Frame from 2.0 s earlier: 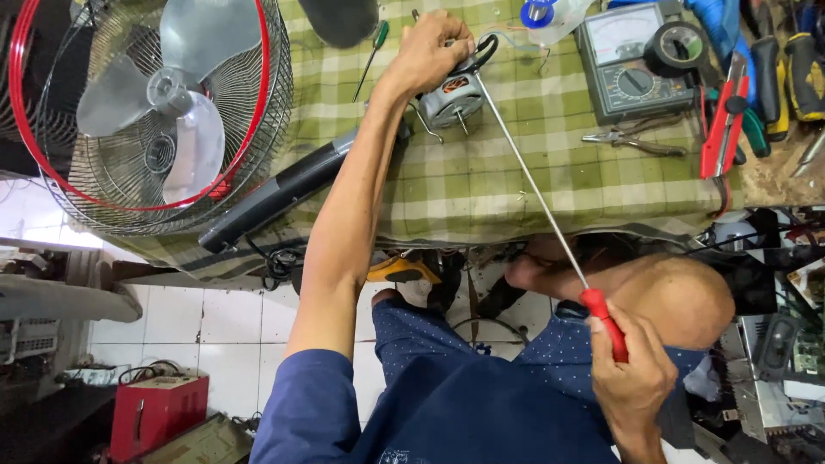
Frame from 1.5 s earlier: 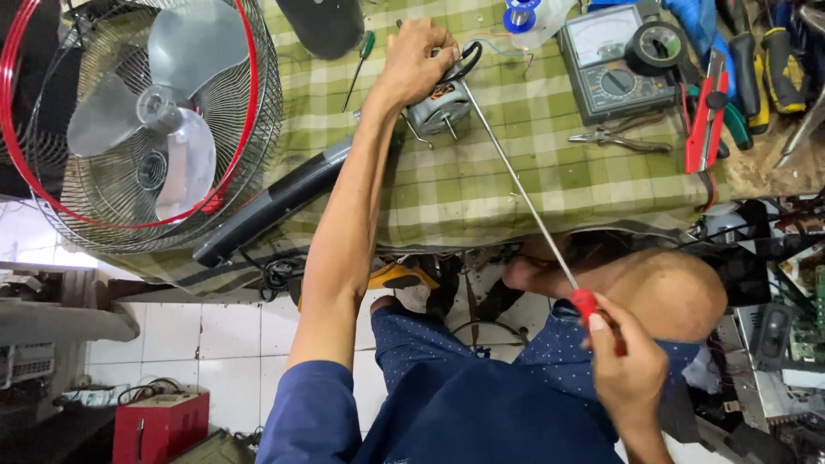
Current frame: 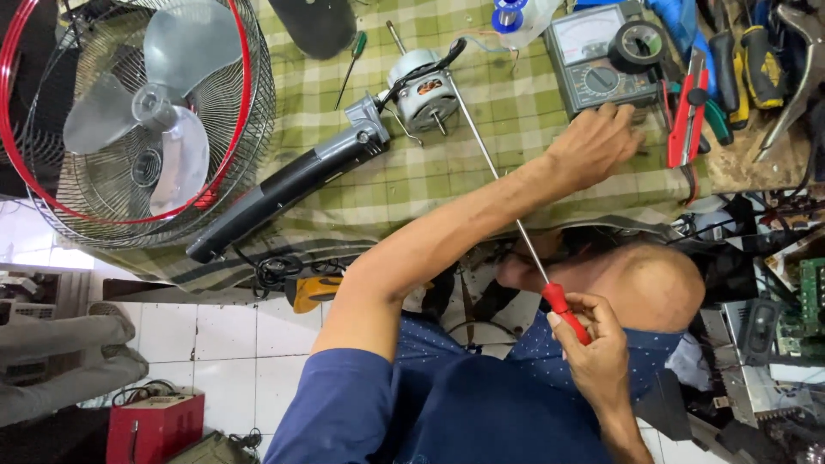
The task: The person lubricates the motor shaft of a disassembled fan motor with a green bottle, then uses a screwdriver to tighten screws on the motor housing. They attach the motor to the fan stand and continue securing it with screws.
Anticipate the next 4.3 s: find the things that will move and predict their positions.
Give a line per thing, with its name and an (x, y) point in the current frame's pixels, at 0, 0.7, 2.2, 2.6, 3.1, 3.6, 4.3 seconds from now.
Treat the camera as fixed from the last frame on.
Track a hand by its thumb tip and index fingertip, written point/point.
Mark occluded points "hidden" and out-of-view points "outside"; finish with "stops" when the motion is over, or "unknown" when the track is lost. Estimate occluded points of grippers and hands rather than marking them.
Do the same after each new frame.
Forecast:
long red-handled screwdriver: (530, 247) (525, 247) (528, 249) (529, 249) (544, 257) (540, 248) (560, 248)
needle-nose pliers: hidden (449, 13) (465, 9) (465, 2) outside outside outside
left hand: (628, 137)/(629, 136) outside outside/(468, 6) outside outside/(478, 5) outside/(477, 8) outside
right hand: (554, 317)/(565, 301) (544, 317)/(555, 302) (567, 317)/(555, 305) (573, 320)/(561, 305) (571, 327)/(587, 299) (570, 325)/(578, 302) (593, 334)/(599, 300)

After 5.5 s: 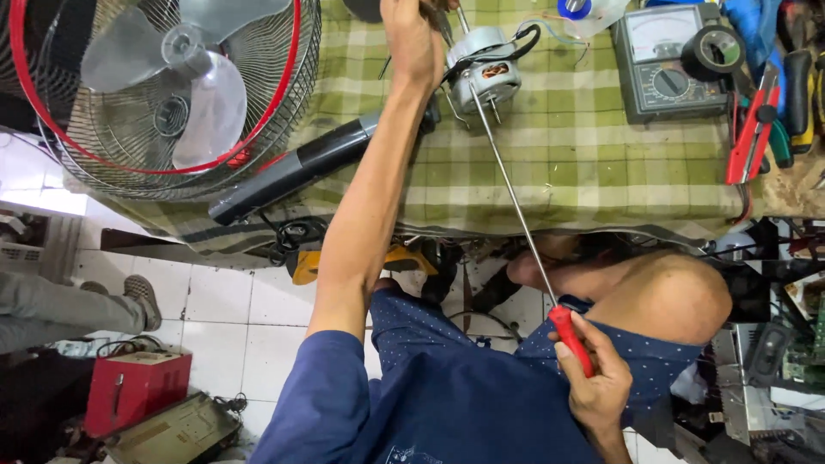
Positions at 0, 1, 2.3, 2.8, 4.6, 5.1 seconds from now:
long red-handled screwdriver: (538, 260) (529, 249) (530, 264) (655, 227) (782, 103) (782, 103)
fan motor with black stand arm: (353, 137) (353, 137) (353, 137) (353, 137) (371, 141) (371, 143)
needle-nose pliers: hidden (419, 37) (408, 42) (413, 31) (593, 127) (593, 127)
right hand: (561, 347)/(574, 316) (547, 335)/(561, 306) (551, 362)/(560, 328) (658, 340)/(688, 312) outside unknown

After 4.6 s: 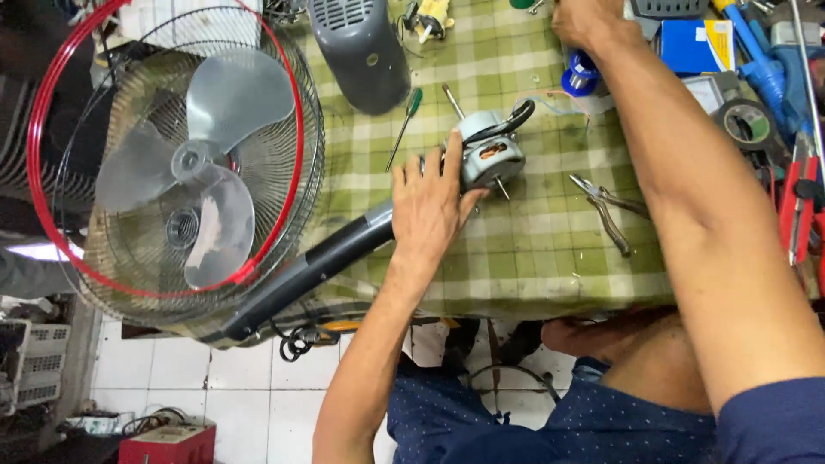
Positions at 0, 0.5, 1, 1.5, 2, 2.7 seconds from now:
fan motor with black stand arm: (379, 224) (378, 222) (377, 221) (373, 221) (363, 224) (363, 246)
small silver bolt: hidden hidden hidden (578, 174) (559, 184) (536, 196)
translucent plastic container: (602, 83) (602, 83) (602, 83) (602, 83) (602, 83) (596, 45)
left hand: (485, 191)/(454, 132) (486, 191)/(454, 131) (483, 187)/(451, 130) (481, 192)/(449, 124) (486, 192)/(450, 121) (481, 181)/(424, 117)

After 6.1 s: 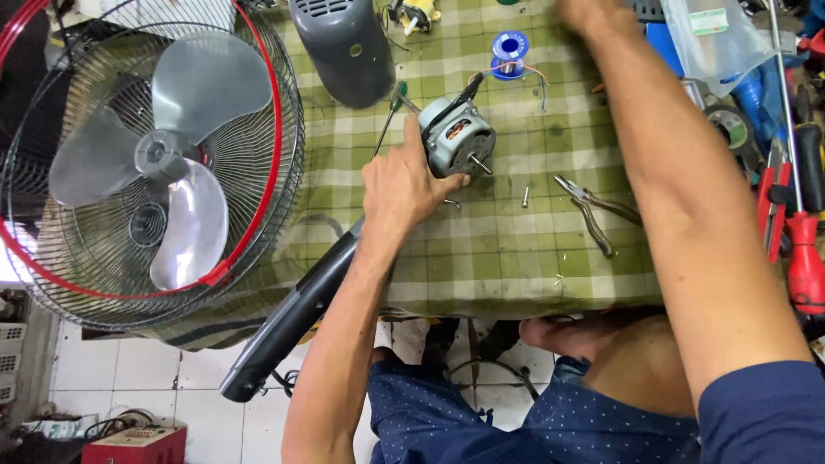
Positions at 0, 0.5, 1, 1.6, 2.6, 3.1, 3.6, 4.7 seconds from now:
fan motor with black stand arm: (348, 242) (351, 240) (345, 237) (468, 227) (494, 156) (507, 143) (509, 161) (520, 159)
small silver bolt: (526, 197) (526, 197) (521, 211) (514, 232) hidden hidden hidden (434, 211)
left hand: (467, 182)/(417, 127) (468, 178)/(416, 133) (478, 171)/(415, 122) (486, 150)/(462, 123) (379, 211)/(405, 188) (444, 222)/(454, 198) (443, 230)/(387, 173) (436, 239)/(400, 190)

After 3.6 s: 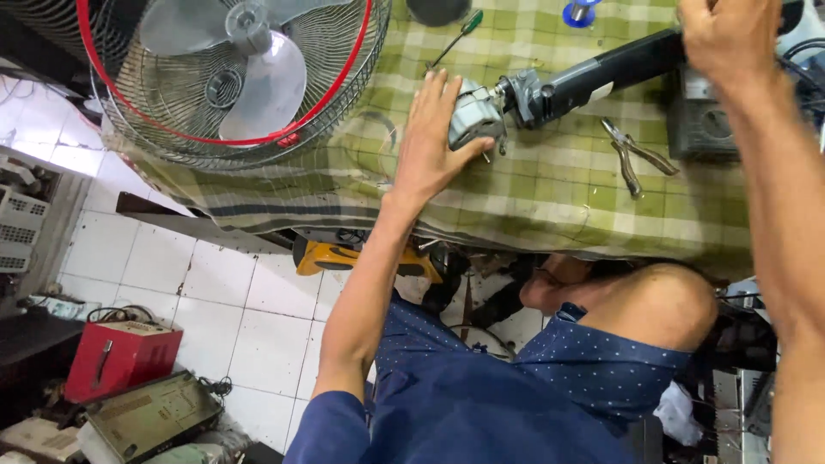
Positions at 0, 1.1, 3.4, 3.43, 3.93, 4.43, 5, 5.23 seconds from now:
long red-handled screwdriver: (822, 172) (822, 172) (822, 172) (821, 173) outside outside (573, 280) (571, 277)
left hand: (494, 141)/(457, 74) (490, 141)/(468, 88) (503, 21)/(505, 25) (498, 29)/(498, 34) (488, 76)/(489, 82) (486, 79)/(486, 84) (478, 86)/(477, 89) (479, 88)/(478, 90)

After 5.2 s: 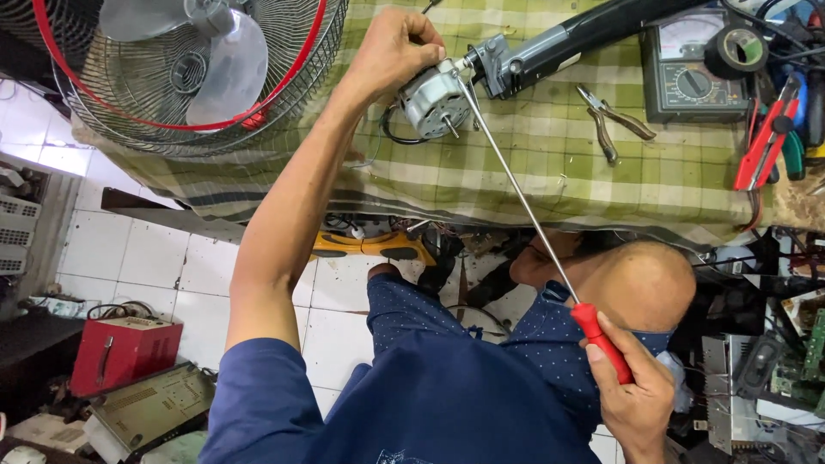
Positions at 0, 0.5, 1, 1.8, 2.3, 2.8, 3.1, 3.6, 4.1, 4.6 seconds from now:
long red-handled screwdriver: (549, 247) (563, 252) (563, 250) (576, 248) (576, 248) (587, 245) (577, 247) (571, 248) (571, 247) (560, 251)
left hand: (443, 54)/(441, 56) (440, 55)/(439, 57) (443, 54)/(445, 55) (455, 104)/(443, 63) (449, 97)/(445, 64) (461, 73)/(445, 67) (455, 61)/(445, 62) (452, 61)/(445, 62) (453, 53)/(451, 62) (449, 56)/(452, 71)
right hand: (592, 348)/(602, 320) (602, 342)/(613, 312) (598, 345)/(616, 311) (628, 330)/(638, 314) (643, 327)/(633, 307) (634, 330)/(660, 311) (625, 333)/(646, 315) (623, 334)/(628, 309) (624, 337)/(636, 315) (617, 337)/(618, 313)

